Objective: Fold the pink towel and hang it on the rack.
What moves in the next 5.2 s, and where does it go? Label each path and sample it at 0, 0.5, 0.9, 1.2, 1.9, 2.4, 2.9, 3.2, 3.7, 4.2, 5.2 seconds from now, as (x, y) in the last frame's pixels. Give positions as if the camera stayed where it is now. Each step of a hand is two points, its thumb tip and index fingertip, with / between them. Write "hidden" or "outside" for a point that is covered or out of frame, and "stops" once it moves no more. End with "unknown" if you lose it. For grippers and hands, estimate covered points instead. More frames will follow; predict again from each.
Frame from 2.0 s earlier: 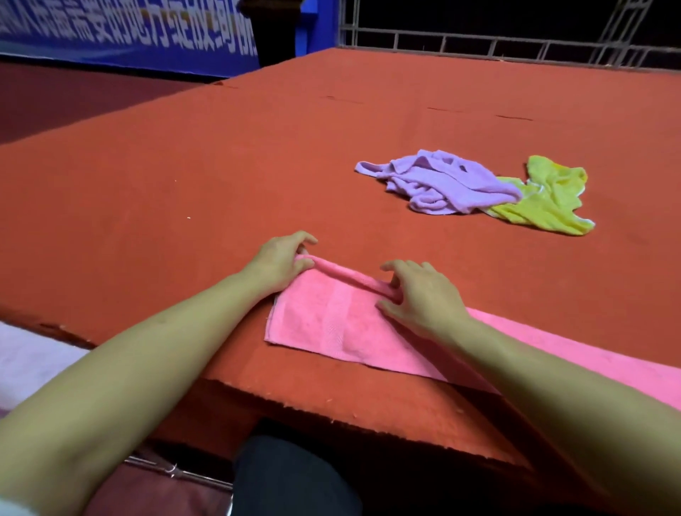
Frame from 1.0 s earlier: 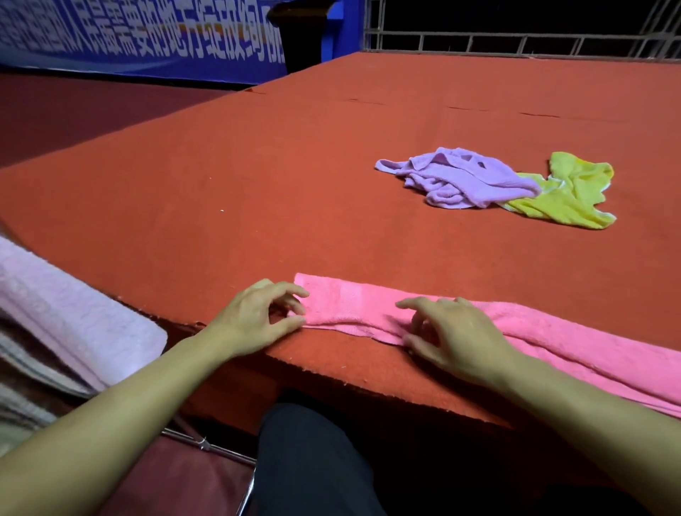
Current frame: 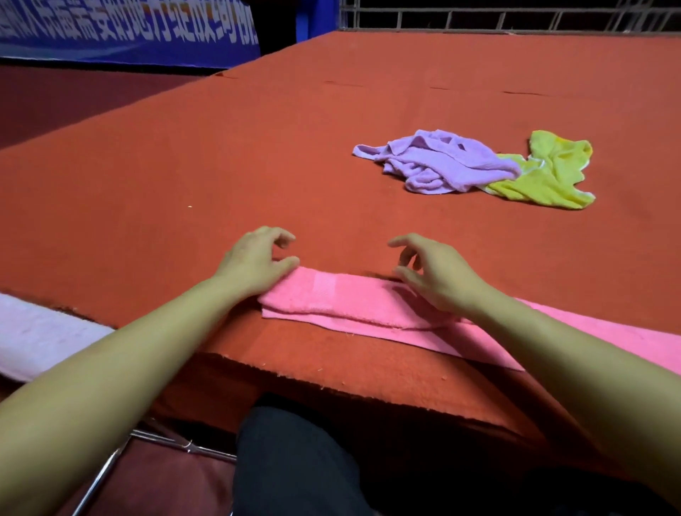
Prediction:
pink towel: (484, 332) (547, 344) (570, 347) (583, 351) (590, 354) (571, 348) (548, 349) (548, 349) (587, 353) (581, 350) (507, 331)
left hand: (294, 261)/(293, 243) (461, 329)/(470, 312) (446, 311)/(451, 289) (458, 337)/(448, 318) (373, 306)/(367, 273) (337, 299)/(333, 266) (481, 326)/(482, 300) (610, 374)/(616, 352) (634, 375)/(645, 362) (656, 398)/(658, 372) (615, 367)/(600, 320)
right hand: (395, 271)/(388, 247) (546, 337)/(540, 317) (577, 341)/(567, 308) (598, 364)/(588, 328) (452, 334)/(439, 295) (419, 319)/(411, 279) (527, 330)/(514, 296) outside outside outside outside

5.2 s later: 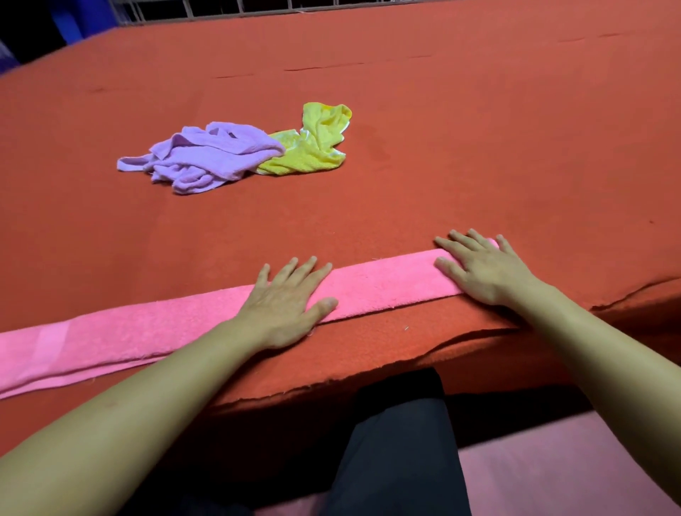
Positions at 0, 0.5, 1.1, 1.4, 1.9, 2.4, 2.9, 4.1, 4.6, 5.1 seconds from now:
pink towel: (223, 311) (261, 307) (272, 301) (220, 310) (220, 299) (125, 336) (279, 300) (381, 265) (391, 276) (384, 282)
left hand: (331, 299)/(328, 262) (264, 303)/(257, 268) (103, 329)/(111, 304) (2, 387)/outside outside outside (231, 250)/(202, 214) (515, 233)/(503, 222) (371, 275)/(361, 249) (335, 283)/(326, 255)
right hand: (440, 260)/(438, 239) (259, 292)/(251, 258) (158, 320)/(166, 282) (39, 349)/(48, 321) outside outside (262, 226)/(227, 174) (518, 224)/(487, 197) (421, 255)/(418, 234) (424, 257)/(418, 236)

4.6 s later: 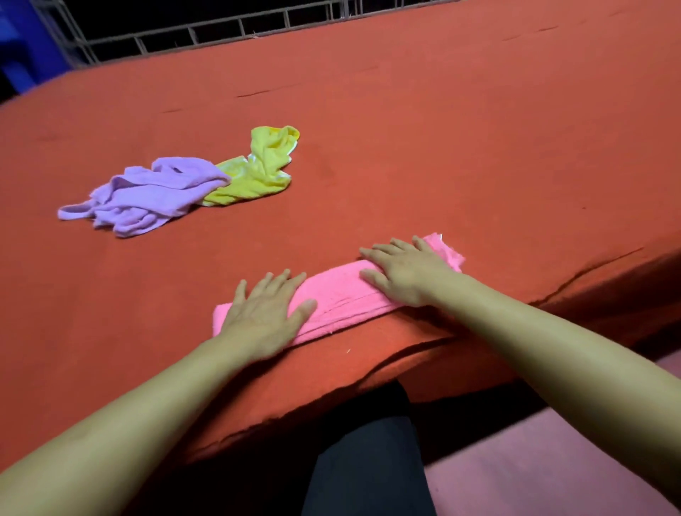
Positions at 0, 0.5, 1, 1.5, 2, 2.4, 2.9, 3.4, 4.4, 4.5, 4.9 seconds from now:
pink towel: (340, 296) (334, 302) (349, 301) (352, 287) (259, 299) outside hidden hidden hidden hidden hidden
left hand: (311, 300)/(303, 273) (274, 314)/(268, 285) (229, 308)/(229, 282) (214, 319)/(210, 281) (122, 259)/(120, 214) unknown
right hand: (362, 272)/(361, 250) (364, 273)/(361, 252) (279, 287)/(276, 266) (211, 312)/(206, 273) (113, 249)/(103, 197) unknown

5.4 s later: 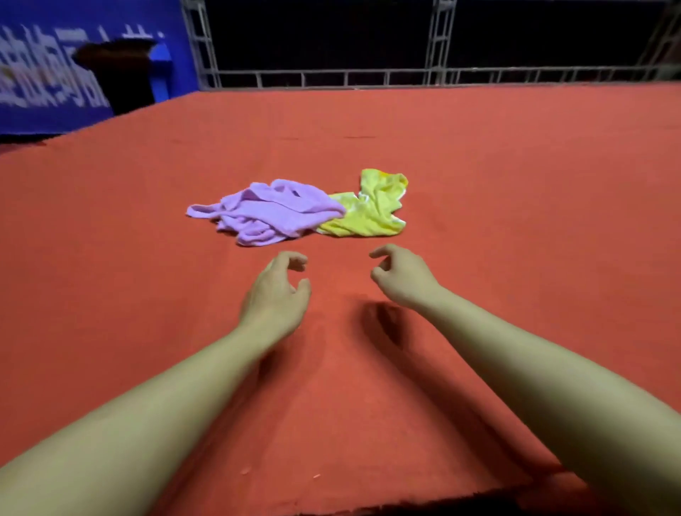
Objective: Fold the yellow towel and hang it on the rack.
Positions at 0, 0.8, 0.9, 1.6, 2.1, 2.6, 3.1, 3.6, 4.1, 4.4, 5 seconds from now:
yellow towel: (371, 207) (367, 210) (367, 210) (360, 272) (325, 313) (291, 308) (274, 317) (261, 336) (277, 326) (285, 284) (241, 266)
left hand: (304, 281)/(307, 262) (326, 263)/(318, 241) (325, 263)/(319, 243) (366, 318)/(374, 275) (345, 253)/(348, 208) (253, 215)/(234, 191) (210, 227)/(207, 185) (197, 275)/(182, 232) (165, 265)/(168, 236) (177, 194)/(169, 167) (144, 351)/(143, 303)
right hand: (375, 272)/(369, 257) (387, 231)/(394, 214) (389, 231)/(395, 215) (370, 309)/(375, 255) (362, 285)/(380, 193) (352, 212)/(374, 128) (362, 242)/(372, 163) (368, 275)/(372, 214) (361, 270)/(362, 218) (346, 201)/(349, 161) (332, 325)/(315, 283)

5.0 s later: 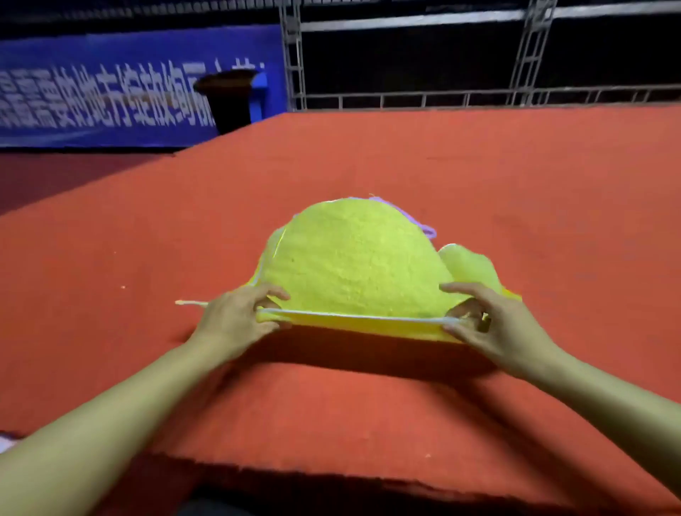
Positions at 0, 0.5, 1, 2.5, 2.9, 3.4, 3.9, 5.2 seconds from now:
yellow towel: (367, 271) (359, 354) (339, 356) (337, 347) (338, 343) (344, 329) (348, 328) (427, 371)
left hand: (283, 331)/(287, 292) (244, 314)/(245, 302) (219, 332)/(200, 321) (231, 268)/(228, 256) (364, 280)/(367, 272) (529, 378)/(521, 343) (515, 337)/(512, 324) (518, 267)/(515, 270)
right hand: (444, 332)/(436, 293) (363, 333)/(356, 312) (262, 288)/(265, 266) (286, 273)/(289, 251) (402, 282)/(405, 260) (536, 327)/(543, 313) (532, 311)/(537, 295) (634, 411)/(653, 370)

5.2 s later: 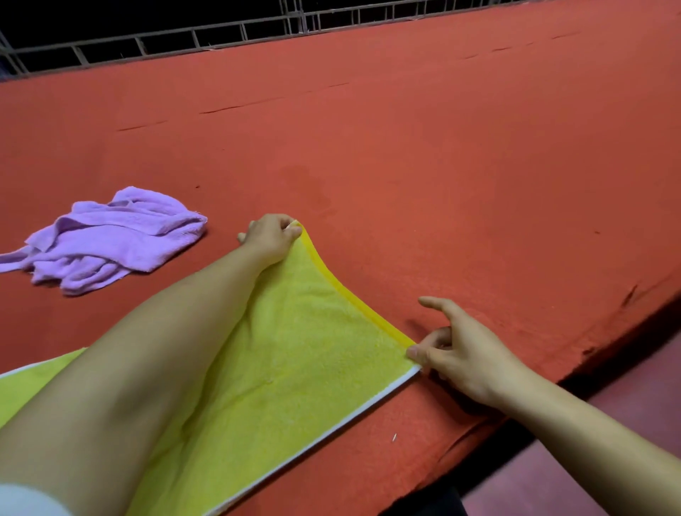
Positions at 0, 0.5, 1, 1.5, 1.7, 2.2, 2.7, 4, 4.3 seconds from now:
yellow towel: (239, 388) (342, 332) (377, 327) (328, 326) (328, 326) (309, 329) (302, 345) (299, 366) (281, 365)
left hand: (296, 226)/(296, 229) (393, 181)/(391, 165) (435, 192)/(424, 179) (307, 248)/(309, 239) (194, 292)/(196, 283) outside/(51, 474) outside (12, 393)/outside outside
right hand: (406, 351)/(413, 298) (507, 297)/(526, 253) (554, 296)/(567, 257) (429, 301)/(423, 273) (327, 316)/(319, 291) (128, 495)/(122, 438) outside (55, 312)/(38, 287) (43, 329)/(30, 300)

